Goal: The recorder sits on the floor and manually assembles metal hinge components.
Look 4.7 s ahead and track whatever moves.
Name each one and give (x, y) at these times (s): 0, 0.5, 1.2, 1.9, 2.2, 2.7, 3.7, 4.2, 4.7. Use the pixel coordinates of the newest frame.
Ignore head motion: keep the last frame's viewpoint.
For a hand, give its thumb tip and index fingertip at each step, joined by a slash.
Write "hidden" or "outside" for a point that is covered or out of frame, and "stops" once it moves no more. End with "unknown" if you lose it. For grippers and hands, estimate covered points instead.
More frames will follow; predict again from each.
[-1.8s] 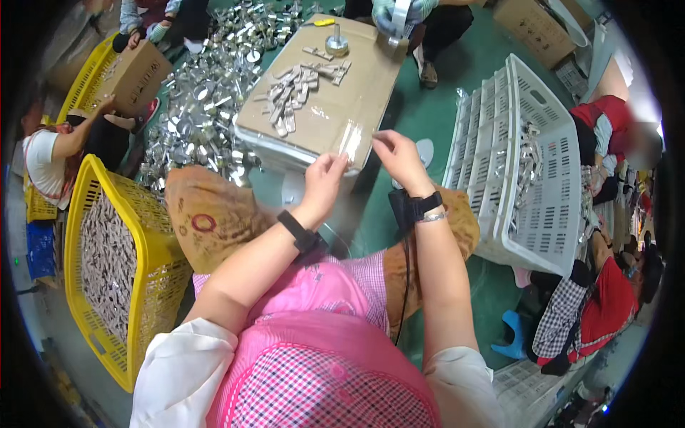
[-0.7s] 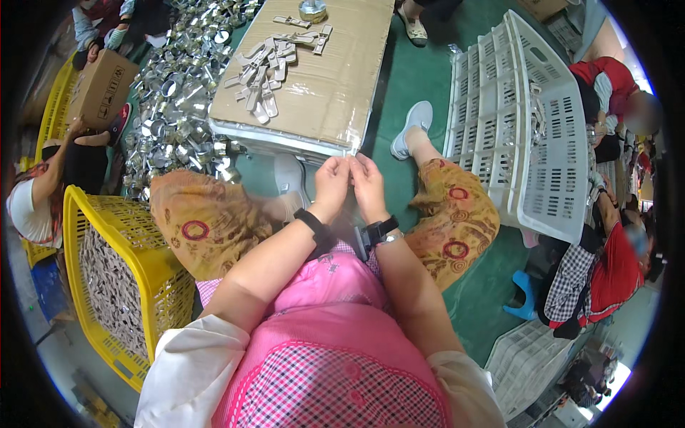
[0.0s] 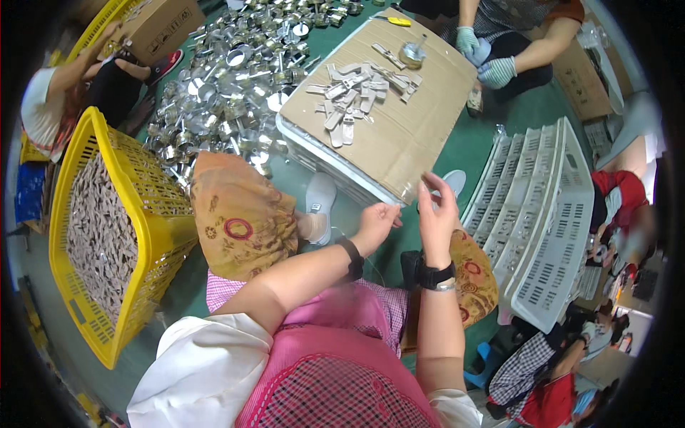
flat metal hinge piece: hidden hidden (377, 117) (463, 205) (452, 205) (429, 184) (415, 190) stops
right hand: (422, 188)/(433, 176) (327, 146)/(320, 114) (386, 127)/(391, 114) (466, 220)/(464, 214) (449, 218)/(449, 216) (440, 199)/(433, 195) (427, 199)/(421, 195) (422, 199)/(419, 197) (402, 224)/(401, 228)

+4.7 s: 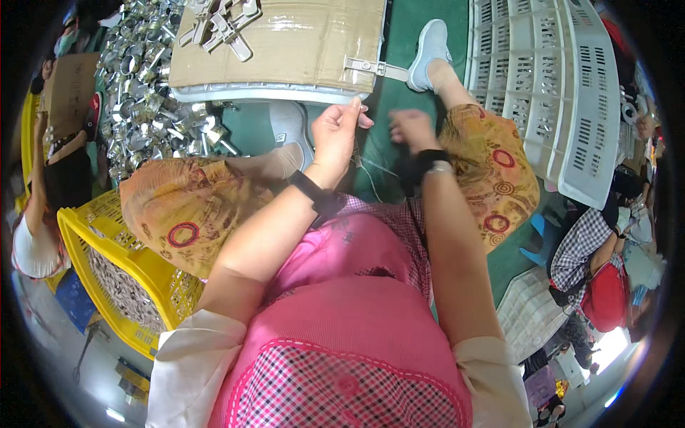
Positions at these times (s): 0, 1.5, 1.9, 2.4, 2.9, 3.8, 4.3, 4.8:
left hand: (355, 101)/(363, 112) (357, 107)/(364, 117) (355, 105)/(362, 114) (355, 108)/(362, 118) (348, 96)/(356, 108) (360, 97)/(368, 107) (368, 100)/(375, 110) (351, 106)/(358, 94)
right hand: (389, 113)/(392, 117) (399, 46)/(391, 43) (393, 48)/(387, 45) (391, 52)/(385, 50) (387, 42)/(381, 40) (394, 49)/(390, 46) (341, 14)/outside (252, 53)/(270, 39)

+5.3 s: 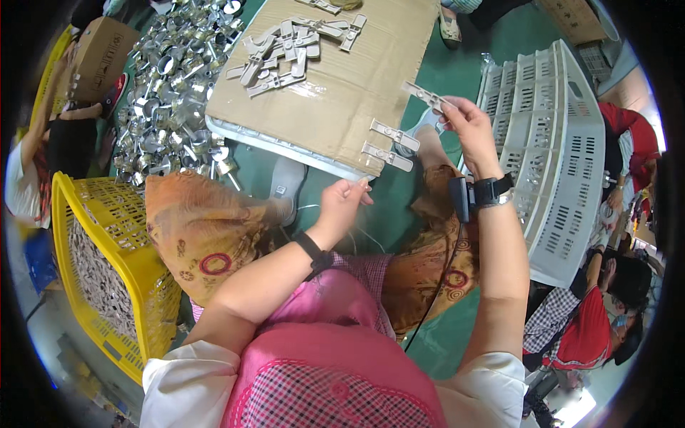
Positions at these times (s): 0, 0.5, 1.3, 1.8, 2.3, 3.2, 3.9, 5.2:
flat metal hinge piece: (427, 97) (407, 111) (401, 113) (402, 112) (400, 114) hidden (405, 114) (405, 114)
flat metal hinge piece: hidden hidden hidden hidden hidden (306, 69) (432, 66) (422, 89)
right hand: (440, 105)/(434, 99) (423, 118)/(416, 113) (417, 120)/(411, 115) (420, 118)/(412, 114) (416, 120)/(409, 117) (295, 73)/(320, 61) (442, 78)/(436, 77) (440, 98)/(433, 92)

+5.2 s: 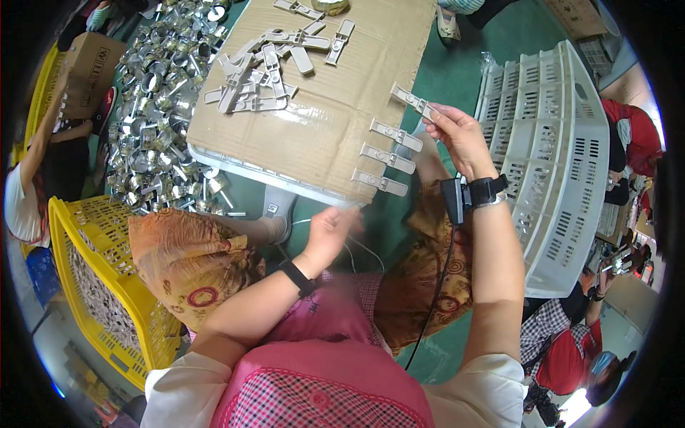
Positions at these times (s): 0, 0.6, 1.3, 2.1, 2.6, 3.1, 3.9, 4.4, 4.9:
flat metal hinge piece: (415, 103) (404, 108) (409, 108) (403, 109) stops
left hand: (354, 210)/(359, 220) (354, 211)/(358, 220) (353, 211)/(359, 220) (355, 211)/(360, 221) (353, 209)/(358, 220) (368, 219)/(373, 227) (347, 191)/(351, 199) (348, 194)/(351, 201) (354, 204)/(352, 203)
right hand: (436, 112)/(428, 104) (422, 117)/(416, 111) (431, 115)/(423, 109) (423, 118)/(414, 112) (414, 115)/(410, 112) (579, 361)/(464, 422) outside outside (273, 235)/(278, 210)

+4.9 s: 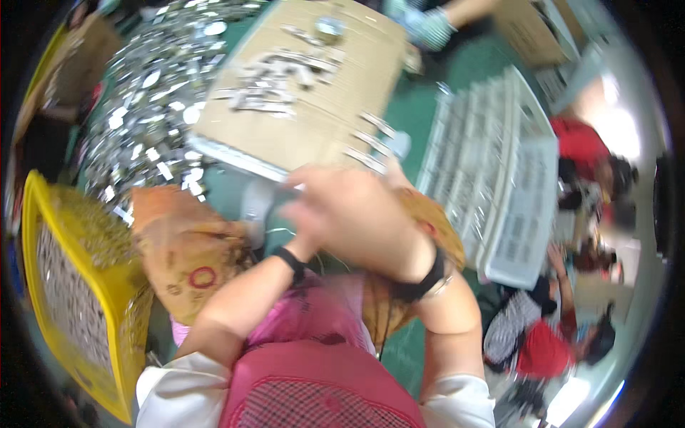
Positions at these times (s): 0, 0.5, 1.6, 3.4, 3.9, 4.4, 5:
flat metal hinge piece: (303, 74) (300, 70) (400, 99) (377, 107) (382, 104) stops
flat metal hinge piece: (330, 68) (330, 68) (330, 68) (330, 68) (330, 68) (325, 65) (389, 70)
left hand: (332, 202)/(329, 202) (341, 204)/(343, 217) (331, 206)/(334, 217) (330, 209)/(336, 219) (334, 207)/(336, 219) (341, 210)/(342, 224) (337, 209)/(336, 221)
right hand: (289, 196)/(293, 176) (302, 86)/(311, 65) (414, 109)/(407, 105) (390, 113)/(385, 110) (396, 93)/(400, 82) (347, 70)/(341, 57) (404, 75)/(404, 73)

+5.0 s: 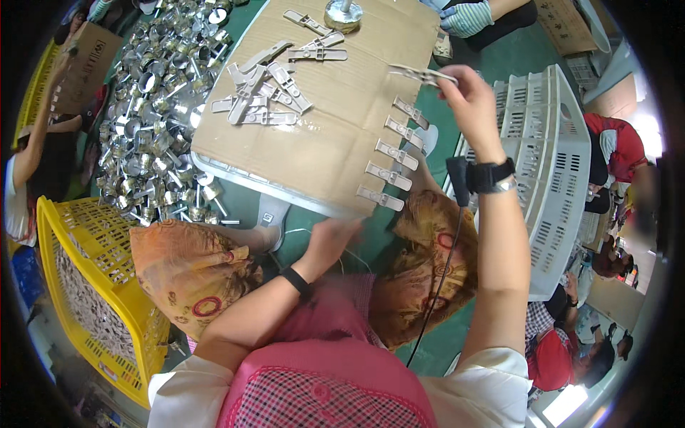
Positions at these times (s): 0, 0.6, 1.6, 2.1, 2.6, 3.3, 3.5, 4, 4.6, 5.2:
flat metal hinge piece: (421, 75) (415, 91) stops
round metal foot with stem: (344, 14) (344, 14) (344, 14) (344, 14) (344, 14) (353, 16) (366, 10) (390, 195) (370, 195) (365, 198)
left hand: (358, 225)/(357, 235) (352, 225)/(357, 234) (350, 227)/(356, 234) (351, 227)/(356, 234) (355, 218)/(360, 227) (368, 227)/(370, 238) (370, 228)/(372, 238) (363, 210)/(365, 218) (362, 208)/(366, 215) (370, 214)/(367, 219)
right hand: (439, 81)/(439, 77) (432, 98)/(426, 94) unknown

